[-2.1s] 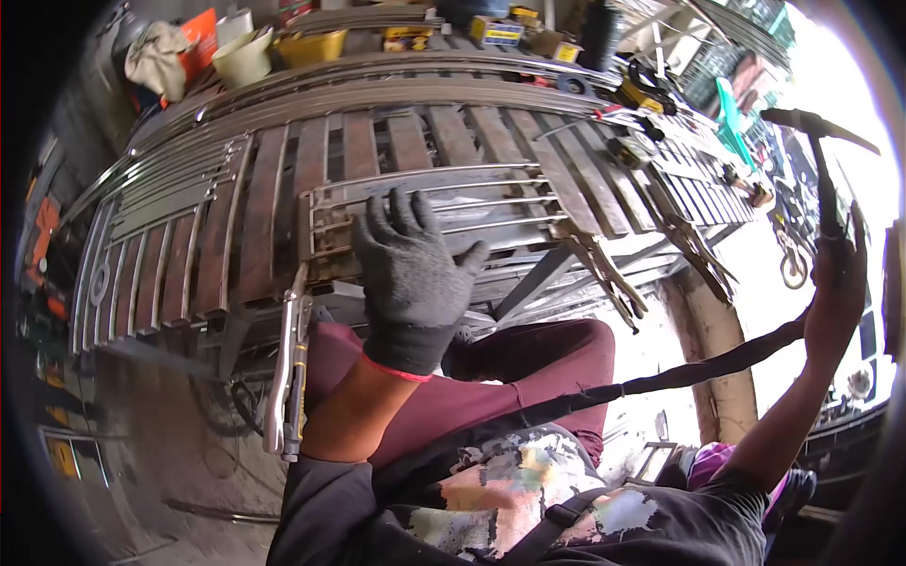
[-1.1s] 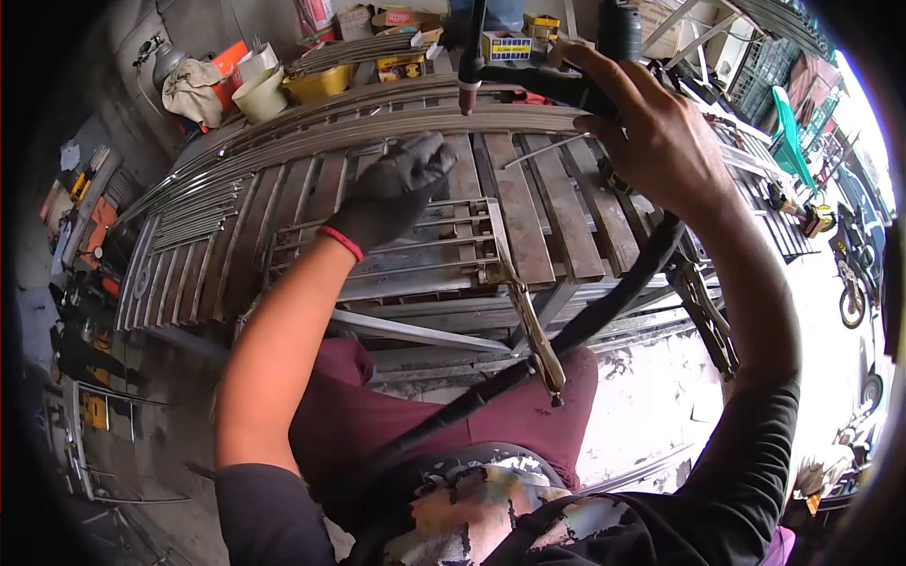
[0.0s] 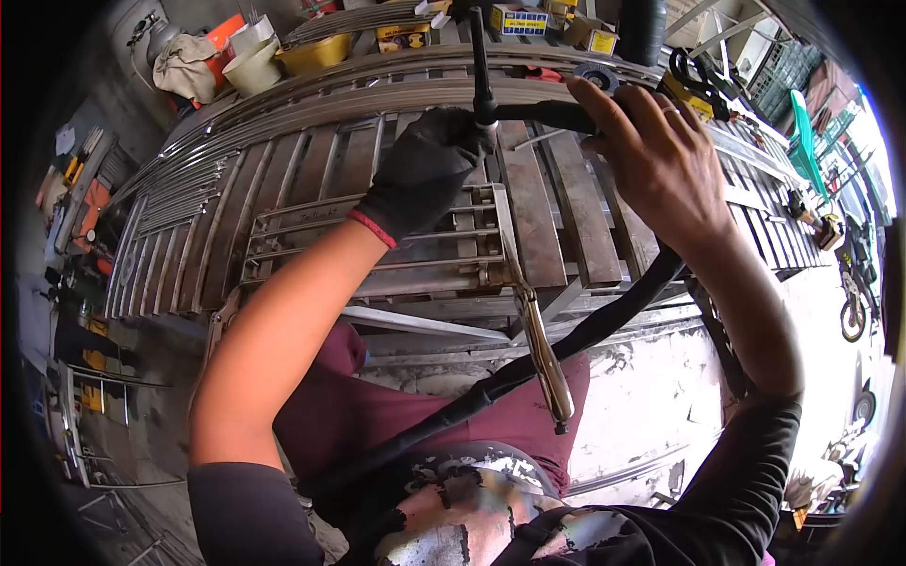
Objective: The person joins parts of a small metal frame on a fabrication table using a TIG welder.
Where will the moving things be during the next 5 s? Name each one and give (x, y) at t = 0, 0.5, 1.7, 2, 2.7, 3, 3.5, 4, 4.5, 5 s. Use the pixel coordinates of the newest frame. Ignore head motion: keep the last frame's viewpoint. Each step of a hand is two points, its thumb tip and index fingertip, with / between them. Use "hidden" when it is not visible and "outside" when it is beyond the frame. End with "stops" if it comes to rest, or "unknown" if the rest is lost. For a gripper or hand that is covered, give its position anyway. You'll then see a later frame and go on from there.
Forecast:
black TIG welding torch with pink nozzle: (541, 112) (537, 102) (591, 108) (595, 112) (582, 130) (574, 132) (573, 129) (588, 117) (599, 133) (615, 161)
left hand: (479, 148)/(486, 137) (490, 144)/(483, 136) (466, 184)/(472, 181) (455, 184)/(451, 176) (412, 192)/(423, 186) (417, 183)/(423, 182) (418, 189)/(418, 167) (410, 202)/(402, 197) (413, 188)/(405, 173) (403, 200)/(412, 171)
right hand: (596, 132)/(571, 76) (578, 116)/(552, 54) (621, 146)/(634, 104) (627, 155)/(639, 107) (615, 172)/(626, 118) (609, 167)/(614, 114) (607, 162)/(611, 112) (613, 148)/(624, 118) (620, 164)/(634, 130) (626, 181)/(647, 148)

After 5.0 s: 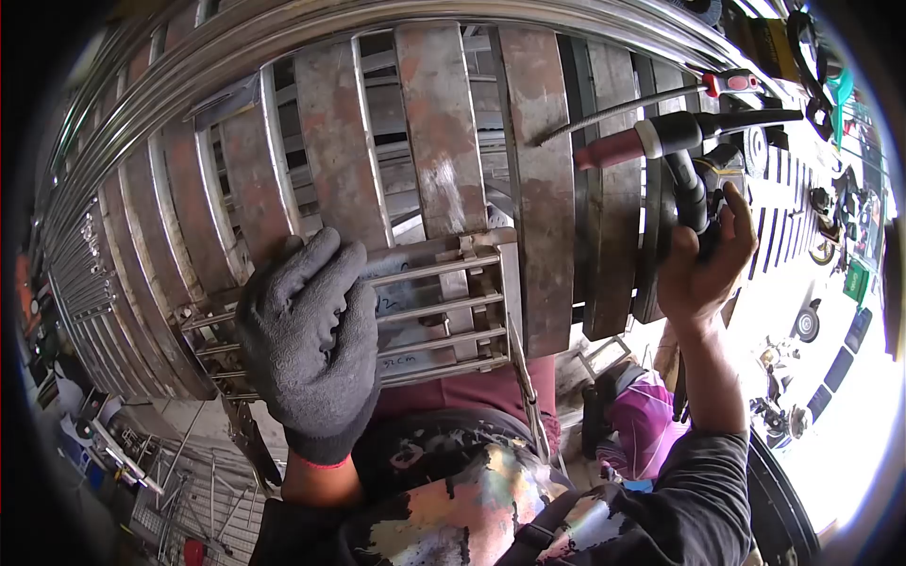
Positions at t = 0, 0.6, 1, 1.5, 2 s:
black TIG welding torch with pink nozzle: (684, 173) (686, 153) (720, 186) (740, 347) (638, 269)
left hand: (358, 289)/(358, 254) (364, 295)/(357, 276) (393, 320)/(393, 286) (533, 325)/(480, 241) (447, 199)/(523, 188)
right hand: (684, 222)/(734, 191) (686, 213)/(741, 187) (702, 237)/(756, 212) (733, 367)/(822, 351) (667, 331)/(726, 338)

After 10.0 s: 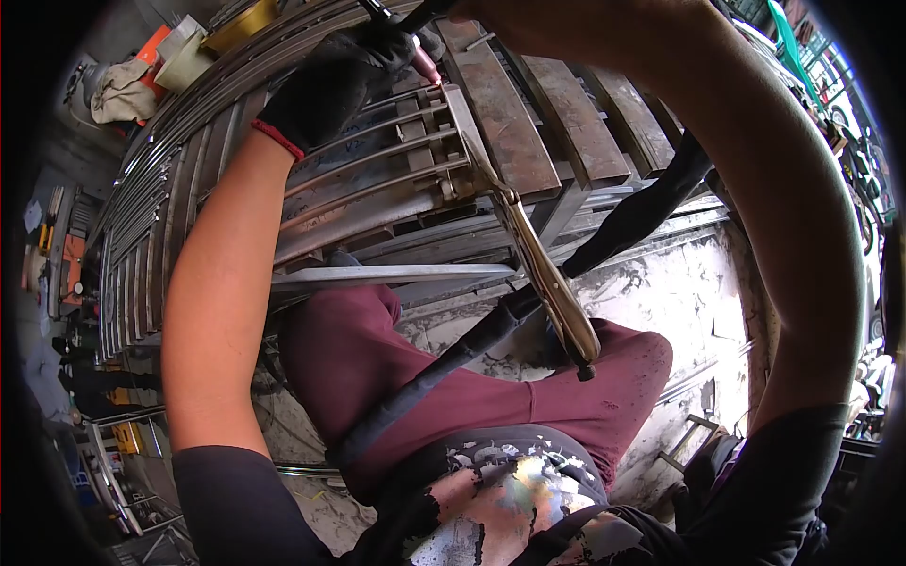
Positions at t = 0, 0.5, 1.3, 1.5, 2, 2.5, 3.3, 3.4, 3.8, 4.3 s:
black TIG welding torch with pink nozzle: (422, 14) (422, 15) (421, 15) (422, 15) (428, 23) outside (504, 26) (511, 26) (526, 36) (523, 34)
left hand: (396, 43)/(408, 68) (407, 44)/(422, 69) (401, 43)/(414, 68) (396, 41)/(409, 68) (418, 45)/(441, 44) (404, 38)/(421, 17) (421, 49)/(445, 51) (429, 57)/(448, 58) (419, 97)/(439, 73) (409, 102)/(445, 56)
right hand: outside outside outside outside outside outside (572, 44)/outside (577, 50)/outside (585, 63)/outside (590, 69)/(581, 8)

